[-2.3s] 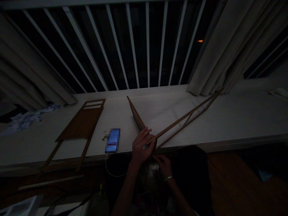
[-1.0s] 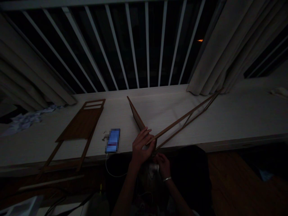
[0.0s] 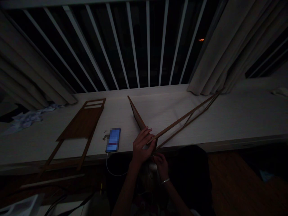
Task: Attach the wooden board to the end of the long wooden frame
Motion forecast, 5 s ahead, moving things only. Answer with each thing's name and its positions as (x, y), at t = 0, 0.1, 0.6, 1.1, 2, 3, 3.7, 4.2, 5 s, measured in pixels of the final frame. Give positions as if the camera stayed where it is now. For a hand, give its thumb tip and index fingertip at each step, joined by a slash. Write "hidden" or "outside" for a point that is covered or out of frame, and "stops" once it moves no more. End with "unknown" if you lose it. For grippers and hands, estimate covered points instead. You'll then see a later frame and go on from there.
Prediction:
right hand: (155, 158)/(157, 154) (155, 159)/(156, 155) (154, 160)/(155, 157) (154, 159)/(151, 158) (156, 158)/(156, 158) (157, 157)/(160, 150) (156, 158)/(154, 157) stops

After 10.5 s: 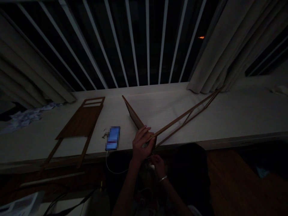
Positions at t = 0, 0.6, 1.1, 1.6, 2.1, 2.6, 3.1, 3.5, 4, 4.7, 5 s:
small metal hex key: (151, 157) (153, 155) (156, 152) (156, 152) (154, 153) (153, 154) (152, 156) (152, 155) (154, 153) stops
right hand: (152, 157)/(152, 158) (155, 155)/(154, 155) (156, 155)/(156, 154) (157, 155)/(159, 151) (155, 155)/(153, 155) (155, 156)/(153, 155) (153, 157)/(154, 155) (153, 158)/(154, 156) (156, 156)/(155, 154) (156, 154)/(156, 152) (157, 154)/(158, 152)

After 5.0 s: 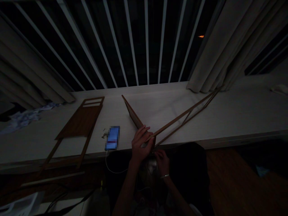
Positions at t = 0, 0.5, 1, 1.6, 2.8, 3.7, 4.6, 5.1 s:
right hand: (156, 154)/(157, 151) (155, 155)/(155, 154) (153, 157)/(152, 156) (154, 157)/(152, 156) (154, 157)/(153, 155) (154, 156)/(152, 156) (155, 155)/(154, 153) (155, 155)/(154, 152)

